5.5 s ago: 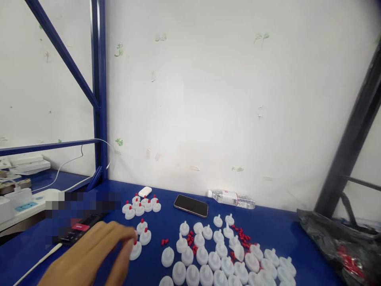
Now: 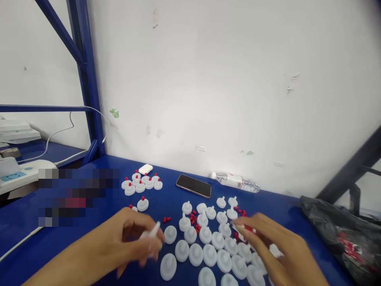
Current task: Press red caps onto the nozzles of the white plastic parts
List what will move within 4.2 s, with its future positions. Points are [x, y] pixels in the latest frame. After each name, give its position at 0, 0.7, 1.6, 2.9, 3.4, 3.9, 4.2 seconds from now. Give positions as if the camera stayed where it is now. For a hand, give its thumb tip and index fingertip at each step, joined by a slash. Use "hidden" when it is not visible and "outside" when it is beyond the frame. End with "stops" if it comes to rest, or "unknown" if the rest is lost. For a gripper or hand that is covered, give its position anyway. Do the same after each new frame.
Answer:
white plastic nozzle part: [149, 237] [148, 221] stops
white plastic nozzle part: [133, 210] hidden [168, 269] hidden [151, 226] [129, 217] [139, 221]
left hand: [159, 241]/[156, 249] [153, 213]/[156, 210] [178, 265]/[188, 257] unknown
right hand: [240, 227]/[230, 222] [230, 225]/[222, 218] unknown

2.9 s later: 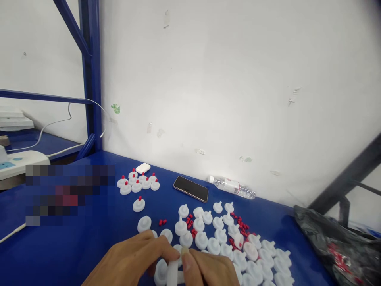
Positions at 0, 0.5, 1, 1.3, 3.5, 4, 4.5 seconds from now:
white plastic nozzle part: hidden [148, 229] [124, 219] [134, 223] [135, 227] stops
white plastic nozzle part: [139, 205] [139, 205] [139, 205] [139, 205] hidden [133, 203] [143, 215]

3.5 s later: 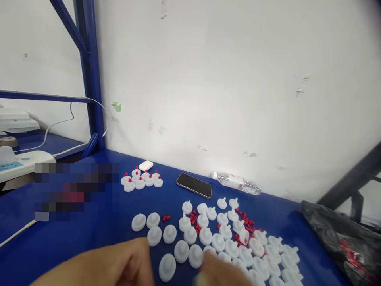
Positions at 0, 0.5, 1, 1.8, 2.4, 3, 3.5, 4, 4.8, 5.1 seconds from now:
white plastic nozzle part: hidden [135, 199] [146, 211] stops
white plastic nozzle part: [140, 184] [140, 184] [140, 184] [148, 181] [173, 174] [199, 220] [197, 236] [174, 181] [171, 202] [172, 201]

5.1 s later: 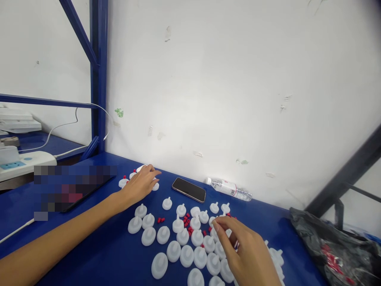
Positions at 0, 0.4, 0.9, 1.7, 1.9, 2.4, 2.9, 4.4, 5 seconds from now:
white plastic nozzle part: [155, 186] [160, 190] [173, 197] [189, 241] [186, 241] [159, 177] [159, 192] hidden [162, 197]
white plastic nozzle part: [146, 184] [146, 184] [146, 184] [146, 184] [146, 184] hidden hidden [179, 205] [189, 228]
left hand: [158, 177]/[162, 176] [161, 186]/[164, 186] [183, 201]/[190, 186] [196, 260]/[192, 248] [195, 281]/[182, 261] [169, 177]/[169, 182] [165, 196]/[164, 193] [184, 211]/[193, 203] [197, 245]/[204, 214]
right hand: [217, 226]/[213, 225] [217, 226]/[213, 227] [214, 224]/[217, 242] [202, 240]/[205, 260] [192, 243]/[194, 257] [223, 226]/[215, 220] [220, 228]/[213, 221] [199, 231]/[195, 211] [192, 233]/[191, 219]

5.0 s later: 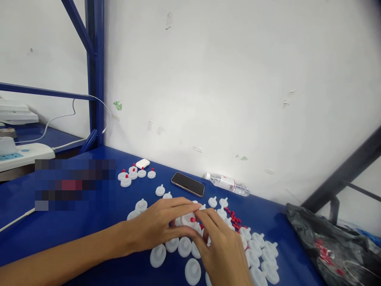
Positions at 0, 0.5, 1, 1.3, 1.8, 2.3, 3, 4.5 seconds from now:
white plastic nozzle part: [186, 220] [182, 211] [187, 224] [187, 234] [175, 240] [167, 181] [167, 205] [170, 209]
left hand: [194, 237]/[202, 207] [189, 223]/[195, 209] [193, 238]/[197, 214] [197, 249]/[194, 235] [171, 277]/[166, 263] [175, 175]/[176, 184] [174, 207]/[172, 207] [154, 174]/[154, 171]
right hand: [190, 225]/[189, 212] [194, 223]/[194, 229] [192, 227]/[193, 240] [198, 233]/[201, 252] [189, 234]/[186, 242] [221, 219]/[213, 208] [219, 220]/[212, 213] [217, 222]/[209, 215]

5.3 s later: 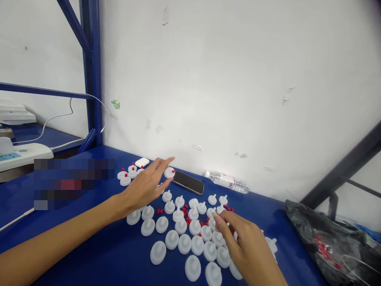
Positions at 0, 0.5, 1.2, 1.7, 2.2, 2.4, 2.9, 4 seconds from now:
white plastic nozzle part: [170, 172] [182, 215] [188, 233] [166, 174] [166, 185] [162, 193] [159, 205] [159, 203]
left hand: [171, 177]/[175, 163] [187, 226]/[201, 216] [184, 242]/[187, 237] [174, 174]/[170, 186] [174, 186]/[172, 184] [170, 191]/[168, 192] [165, 204]/[160, 203] [153, 177]/[154, 173]
right hand: [216, 218]/[219, 232] [201, 227]/[207, 242] [204, 236]/[197, 246] [236, 221]/[228, 212] [228, 214]/[219, 201] [226, 216]/[217, 204] [225, 218]/[216, 209] [223, 218]/[215, 211]

